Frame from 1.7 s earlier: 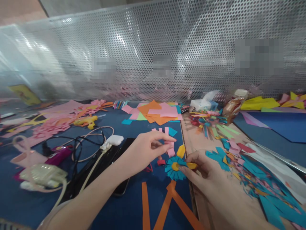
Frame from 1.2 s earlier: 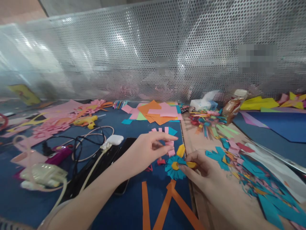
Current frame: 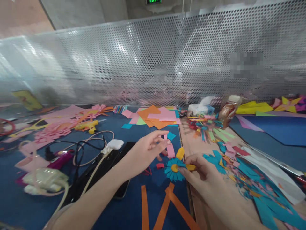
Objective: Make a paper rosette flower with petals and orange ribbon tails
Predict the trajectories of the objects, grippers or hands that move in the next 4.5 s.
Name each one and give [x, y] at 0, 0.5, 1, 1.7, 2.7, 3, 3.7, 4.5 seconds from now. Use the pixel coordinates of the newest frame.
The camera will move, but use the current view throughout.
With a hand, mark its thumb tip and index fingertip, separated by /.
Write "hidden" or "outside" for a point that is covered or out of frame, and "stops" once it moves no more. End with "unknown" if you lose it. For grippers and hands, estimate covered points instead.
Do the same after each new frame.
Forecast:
teal paper rosette with yellow petals: [175, 169] [182, 163] [190, 168] [194, 175] [190, 169] [190, 173] [190, 183] [191, 183]
pink paper loop petal: [171, 151] [175, 157] [180, 176] [194, 169] [194, 150] [193, 154] [193, 163] [194, 162]
left hand: [168, 141]/[169, 132] [177, 174]/[178, 136] [178, 166]/[186, 159] [180, 168]/[188, 169] [184, 168]/[180, 173] [185, 172]/[182, 174] [184, 181]/[177, 186] [186, 180]/[179, 183]
right hand: [181, 165]/[185, 166] [197, 168]/[194, 168] [207, 182]/[203, 184] [196, 173]/[195, 170] [190, 159]/[187, 159] [188, 162]/[188, 165] [189, 173]/[187, 175] [192, 174]/[192, 176]

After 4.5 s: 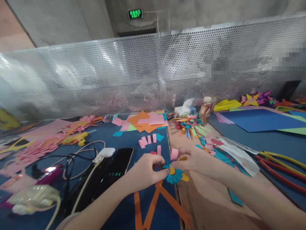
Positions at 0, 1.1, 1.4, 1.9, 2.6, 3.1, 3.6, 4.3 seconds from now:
teal paper rosette with yellow petals: [173, 171] [171, 167] [171, 166] [172, 167] [144, 155] [150, 158] [151, 161] [153, 163]
pink paper loop petal: [174, 154] [173, 151] [173, 150] [174, 151] [159, 151] [161, 149] [163, 153] [165, 156]
left hand: [168, 170]/[164, 174] [168, 166]/[161, 172] [168, 165]/[164, 172] [169, 165]/[162, 172] [143, 157]/[141, 160] [148, 160]/[143, 164] [151, 162]/[143, 166] [153, 163]/[144, 167]
right hand: [172, 163]/[173, 166] [172, 163]/[172, 163] [171, 161]/[171, 162] [172, 161]/[172, 163] [164, 148]/[157, 144] [167, 148]/[165, 146] [166, 153]/[164, 151] [167, 154]/[166, 154]

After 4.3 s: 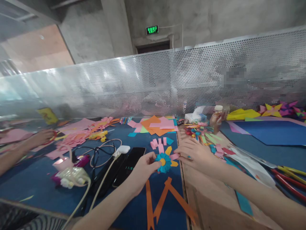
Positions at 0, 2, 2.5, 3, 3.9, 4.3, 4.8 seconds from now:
teal paper rosette with yellow petals: [163, 162] [172, 166] stops
pink paper loop petal: [175, 157] [165, 148] [154, 149] [149, 136] [153, 118] [140, 120] [133, 122]
yellow hot glue gun: [99, 135] [99, 135] [99, 135] [110, 128] [146, 114] [151, 114] [151, 106]
left hand: [164, 162]/[156, 164] [116, 113]/[117, 114] [116, 128]/[112, 127] [122, 118]/[122, 119] [144, 118]/[148, 126] [143, 121]/[150, 125] [137, 125]/[137, 130]
right hand: [177, 155]/[175, 155] [170, 143]/[170, 146] [159, 146]/[158, 147] [155, 134]/[152, 135] [155, 119]/[153, 123] [144, 118]/[147, 126] [142, 116]/[144, 118]

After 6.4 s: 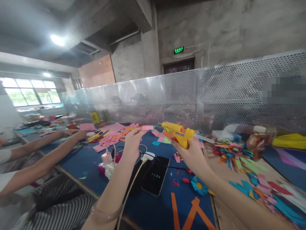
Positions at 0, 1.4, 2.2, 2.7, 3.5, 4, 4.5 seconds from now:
teal paper rosette with yellow petals: [199, 186] [199, 186] [199, 186] [199, 186] [199, 186] [199, 186] [207, 178]
pink paper loop petal: [148, 128] [150, 128] [148, 128] [118, 129] [146, 148] [211, 170] [230, 174]
pink paper loop petal: [197, 173] [197, 173] [197, 173] [197, 173] [197, 173] [197, 173] [207, 165]
yellow hot glue gun: [179, 132] [177, 138] [174, 138] [153, 140] [132, 141] stops
left hand: [148, 129]/[148, 128] [150, 130]/[150, 129] [148, 130]/[148, 130] [120, 131]/[119, 131] [145, 148]/[147, 146] [199, 175]/[198, 176] [209, 172]/[203, 173]
right hand: [171, 139]/[171, 140] [175, 145]/[175, 148] [172, 145]/[174, 149] unknown

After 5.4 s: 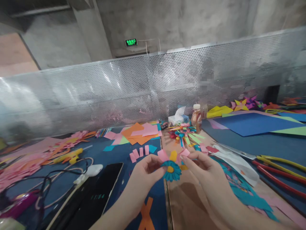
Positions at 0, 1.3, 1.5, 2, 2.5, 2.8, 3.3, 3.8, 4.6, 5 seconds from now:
teal paper rosette with yellow petals: [171, 169] [169, 170] [169, 170] [170, 167] [174, 172] [175, 173] [175, 172] [173, 175] [172, 178] [173, 175]
pink paper loop petal: [184, 154] [181, 157] [180, 157] [182, 158] [191, 195] [194, 199] [195, 194] [188, 164] stops
pink paper loop petal: [163, 156] [161, 155] [160, 155] [159, 157] [159, 182] [159, 185] [161, 185] [162, 162] stops
left hand: [168, 167]/[164, 166] [166, 167]/[162, 165] [167, 166]/[162, 165] [167, 166]/[164, 160] [165, 175]/[166, 174] [165, 177]/[168, 175] [165, 177]/[168, 176] [167, 173]/[165, 171] [168, 171]/[164, 171] [169, 170]/[164, 169]
right hand: [183, 156]/[184, 163] [182, 156]/[185, 160] [181, 156]/[183, 159] [181, 163]/[185, 147] [185, 183]/[185, 175] [185, 187]/[185, 183] [185, 181]/[183, 179] [178, 177]/[177, 159] [176, 169]/[173, 170] [179, 171]/[182, 150]

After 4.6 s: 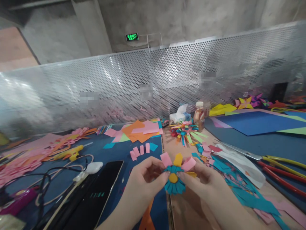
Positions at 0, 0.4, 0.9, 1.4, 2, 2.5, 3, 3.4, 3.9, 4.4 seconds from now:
teal paper rosette with yellow petals: [174, 178] [175, 176] [175, 176] [176, 176] [178, 177] [178, 178] [177, 176] [178, 175] [179, 173] [174, 178]
pink paper loop petal: [188, 164] [190, 164] [191, 167] [195, 171] [204, 205] [205, 202] [204, 197] [203, 194] [197, 169] [188, 162]
pink paper loop petal: [166, 160] [164, 159] [167, 161] [169, 164] [166, 198] [166, 198] [166, 194] [167, 194] [166, 170] [166, 159]
left hand: [170, 172]/[165, 171] [170, 171]/[166, 170] [169, 172]/[168, 169] [170, 173]/[171, 169] [165, 186]/[174, 185] [165, 185]/[175, 185] [166, 183]/[175, 182] [166, 184]/[175, 183] [167, 174]/[169, 173] [172, 173]/[168, 167]
right hand: [178, 169]/[175, 171] [181, 173]/[185, 150] [181, 175]/[184, 153] [183, 173]/[185, 154] [186, 194]/[186, 186] [194, 194]/[189, 175] unknown

